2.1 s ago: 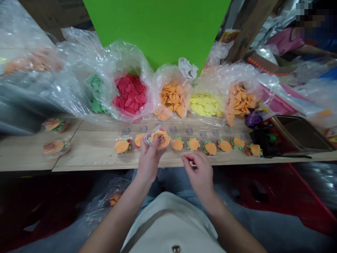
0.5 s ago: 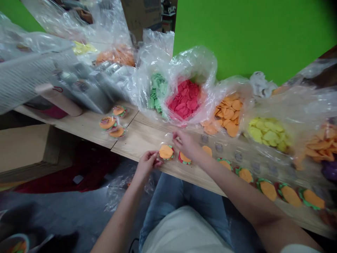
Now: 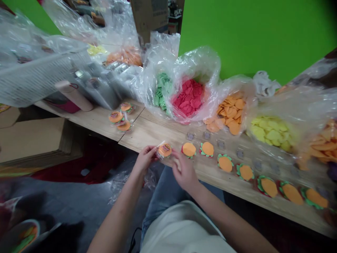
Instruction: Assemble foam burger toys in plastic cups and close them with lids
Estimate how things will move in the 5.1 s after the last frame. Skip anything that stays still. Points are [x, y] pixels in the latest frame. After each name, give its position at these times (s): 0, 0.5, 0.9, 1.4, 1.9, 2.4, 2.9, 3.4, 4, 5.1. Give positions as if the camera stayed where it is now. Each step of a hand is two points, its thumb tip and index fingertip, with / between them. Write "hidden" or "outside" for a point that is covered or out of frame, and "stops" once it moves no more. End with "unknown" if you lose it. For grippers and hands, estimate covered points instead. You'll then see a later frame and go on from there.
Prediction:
foam burger in clear plastic cup: [165, 150] [187, 197] [196, 228] [198, 186] [204, 197] [213, 188] [211, 191] [213, 186] [218, 178] [218, 209]
left hand: [159, 148]/[158, 149] [182, 189]/[182, 188] [194, 219]/[193, 218] [209, 197]/[196, 180] [217, 203]/[212, 187] [226, 193]/[216, 174] [211, 178]/[209, 176] [216, 173]/[213, 171] [219, 184]/[215, 168] [224, 195]/[224, 193]
right hand: [175, 164]/[170, 153] [196, 185]/[197, 191] [207, 216]/[207, 223] [215, 190]/[212, 196] [220, 193]/[219, 198] [232, 171]/[230, 184] [228, 171]/[225, 184] [231, 177]/[228, 184] [236, 169]/[231, 177] [235, 200]/[234, 211]

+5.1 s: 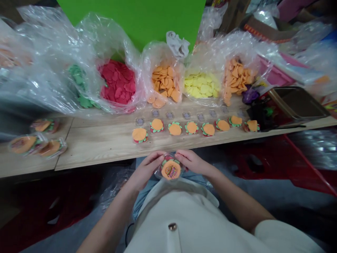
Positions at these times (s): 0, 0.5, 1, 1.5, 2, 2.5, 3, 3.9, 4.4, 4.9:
foam burger in clear plastic cup: [171, 169] [160, 149] [163, 152] [168, 151] [169, 146] [166, 173] [168, 190] [188, 139] [196, 137] [193, 131]
left hand: [164, 157]/[169, 155] [160, 148]/[155, 142] [151, 146]/[154, 142] [155, 151]/[155, 150] [158, 153]/[156, 151] [172, 168]/[172, 160] [171, 182]/[175, 179] [185, 132]/[188, 129] [195, 130]/[196, 126] [192, 123]/[195, 120]
right hand: [175, 156]/[179, 163] [170, 155]/[169, 159] [175, 153]/[175, 157] [180, 150]/[180, 155] [174, 151]/[173, 152] [178, 170]/[179, 170] [177, 185]/[178, 187] unknown

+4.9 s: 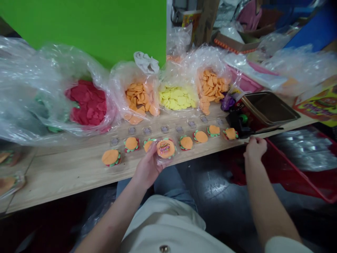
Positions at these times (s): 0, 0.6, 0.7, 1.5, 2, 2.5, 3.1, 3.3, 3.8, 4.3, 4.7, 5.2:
foam burger in clear plastic cup: [166, 149] [133, 155] [133, 156] [65, 185] [30, 185] stops
foam burger in clear plastic cup: [111, 157] [111, 157] [111, 157] [111, 157] [111, 157] [105, 165] [109, 179] [123, 209] [129, 219] [131, 197] [133, 211] [124, 228]
left hand: [156, 145]/[163, 140] [120, 160]/[121, 149] [115, 161]/[117, 150] [29, 195]/[40, 191] [57, 185]/[58, 183] [96, 171]/[96, 166] [91, 182]/[98, 178] [105, 207]/[112, 204] [119, 233]/[124, 212] [125, 203]/[121, 188] [128, 223]/[124, 202] [119, 215]/[123, 213]
right hand: [249, 133]/[249, 136] [138, 166]/[146, 148] [136, 168]/[143, 150] [77, 213]/[77, 217] [110, 135]/[112, 134] [108, 162]/[96, 156] [111, 170]/[109, 165] [120, 195]/[125, 197] [129, 207]/[133, 209] [138, 189]/[140, 192] [142, 205]/[143, 207] [132, 217]/[134, 217]

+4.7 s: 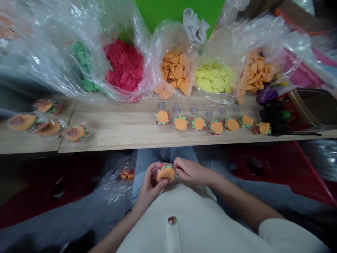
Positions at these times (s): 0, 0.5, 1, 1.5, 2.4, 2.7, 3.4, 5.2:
foam burger in clear plastic cup: [165, 174] [159, 185] [160, 183] [161, 182] [165, 145] [166, 147] [179, 186] [190, 124]
left hand: [167, 181]/[160, 165] [159, 173]/[160, 173] [154, 174]/[155, 170] [154, 171]/[155, 172] [153, 138]/[154, 139] [157, 149]/[158, 140] [173, 175]/[174, 172] [201, 124]/[192, 117]
right hand: [177, 171]/[177, 172] [167, 178]/[170, 178] [169, 175]/[171, 175] [169, 174]/[172, 176] [178, 149]/[174, 152] [178, 149]/[177, 153] [179, 175]/[182, 177] [278, 129]/[271, 130]

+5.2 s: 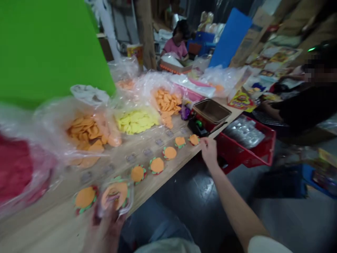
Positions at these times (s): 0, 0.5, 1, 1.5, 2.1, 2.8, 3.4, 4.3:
foam burger in clear plastic cup: [115, 196] [130, 187] [111, 188] [56, 239] outside outside outside outside
foam burger in clear plastic cup: [86, 198] [86, 198] [86, 198] [86, 198] [86, 198] [86, 198] [86, 198] [68, 236]
left hand: [116, 198]/[110, 189] [125, 184]/[125, 176] [110, 196]/[103, 185] outside/[39, 240] outside outside unknown
right hand: [197, 144]/[196, 145] [211, 130]/[211, 132] [189, 157]/[186, 153] [94, 242]/[85, 240] outside/[73, 217] outside [72, 207]/[73, 206] outside

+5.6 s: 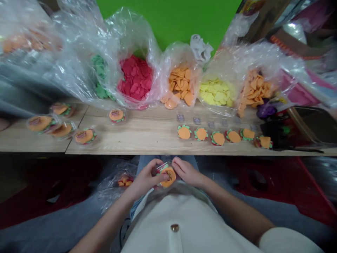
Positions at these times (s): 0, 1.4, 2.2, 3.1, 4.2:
foam burger in clear plastic cup: [167, 176] [174, 143] [175, 190] [178, 199] [202, 137]
left hand: [168, 175]/[164, 166] [173, 148]/[165, 141] [168, 179]/[170, 178] [177, 188]/[178, 188] [207, 138]/[202, 135]
right hand: [173, 167]/[175, 171] [185, 152]/[182, 157] [186, 183]/[185, 183] [184, 194]/[184, 195] [210, 150]/[204, 153]

